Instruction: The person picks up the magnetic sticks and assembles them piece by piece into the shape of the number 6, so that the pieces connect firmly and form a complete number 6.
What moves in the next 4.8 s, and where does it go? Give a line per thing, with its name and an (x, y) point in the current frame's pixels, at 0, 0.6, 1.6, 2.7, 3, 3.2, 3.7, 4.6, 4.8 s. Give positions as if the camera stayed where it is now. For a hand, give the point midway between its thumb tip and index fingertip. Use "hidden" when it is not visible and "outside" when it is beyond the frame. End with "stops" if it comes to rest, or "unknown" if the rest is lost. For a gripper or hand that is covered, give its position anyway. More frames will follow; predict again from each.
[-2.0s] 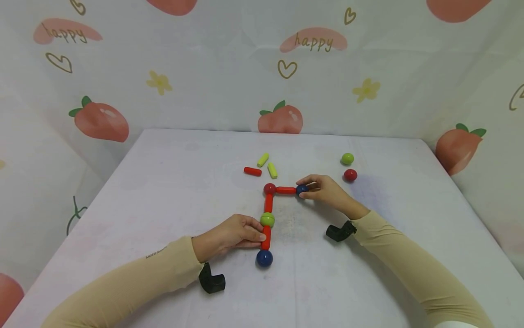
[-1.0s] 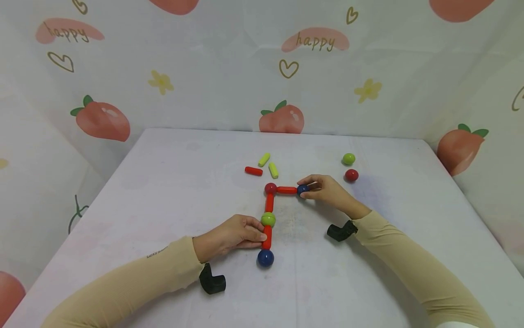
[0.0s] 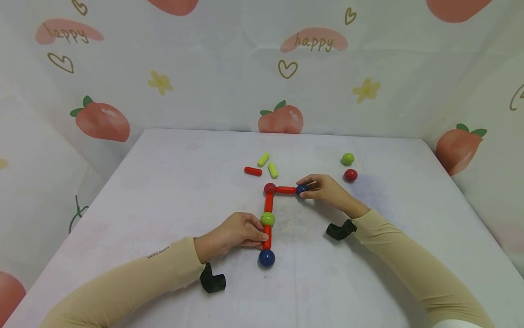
left hand: (263, 236) (262, 235) (262, 234) (265, 219) stops
right hand: (297, 191) (297, 191) (296, 191) (296, 191) (297, 191) (296, 191) (293, 174) (269, 160) (268, 164)

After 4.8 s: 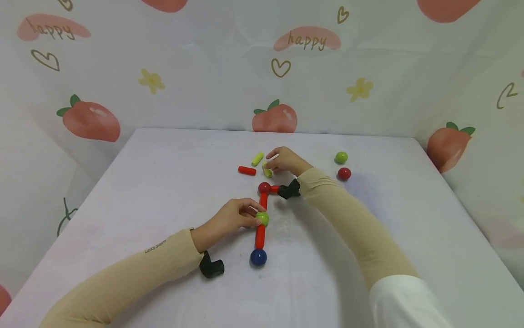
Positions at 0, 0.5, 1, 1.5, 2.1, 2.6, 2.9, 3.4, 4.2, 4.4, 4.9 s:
yellow-green magnetic stick: (267, 170) (266, 170) (267, 167) (278, 155) (281, 186) (283, 211) (283, 218) stops
right hand: (262, 164) (262, 167) (263, 163) (274, 152) (278, 188) (279, 213) (278, 220) (272, 224) stops

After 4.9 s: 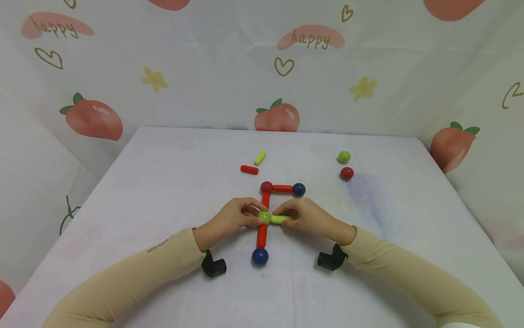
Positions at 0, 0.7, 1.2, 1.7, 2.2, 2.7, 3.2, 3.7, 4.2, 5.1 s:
red magnetic ball: (346, 173) (346, 173) (346, 173) (346, 173) (346, 173) (346, 174) (346, 172) (346, 172) (339, 174) (321, 191)
right hand: (275, 222) (275, 222) (280, 216) (317, 176) (348, 161) (346, 170) (344, 173) (343, 172) (336, 174) (317, 193)

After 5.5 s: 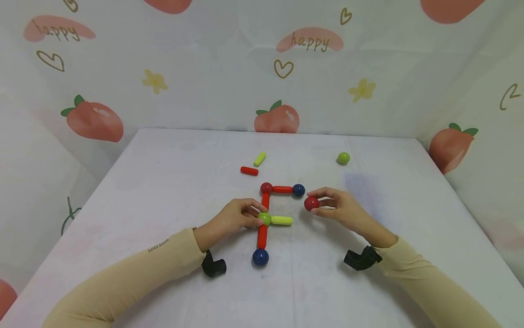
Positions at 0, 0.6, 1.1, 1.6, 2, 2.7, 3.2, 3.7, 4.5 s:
red magnetic ball: (311, 203) (305, 214) (300, 219) stops
right hand: (308, 205) (302, 216) (297, 221) (296, 222) (296, 222) (296, 222) (293, 212) (290, 174) (260, 148)

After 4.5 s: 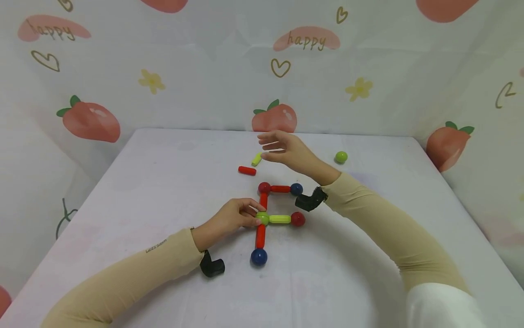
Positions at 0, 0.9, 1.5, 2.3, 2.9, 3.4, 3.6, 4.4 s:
red magnetic stick: (247, 170) (247, 170) (247, 170) (247, 171) (251, 159) (265, 164) (270, 171) (288, 223)
right hand: (258, 148) (242, 149) (241, 168) (244, 170) (248, 160) (263, 165) (268, 172) (285, 227)

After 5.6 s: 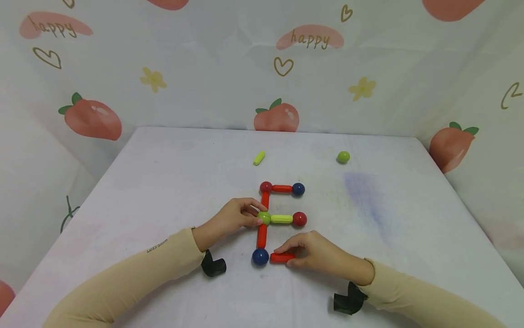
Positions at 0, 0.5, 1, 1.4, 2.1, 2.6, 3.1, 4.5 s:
right hand: (279, 262) (278, 262) (278, 262) (278, 262) (279, 261) (279, 261) (289, 233) (281, 134)

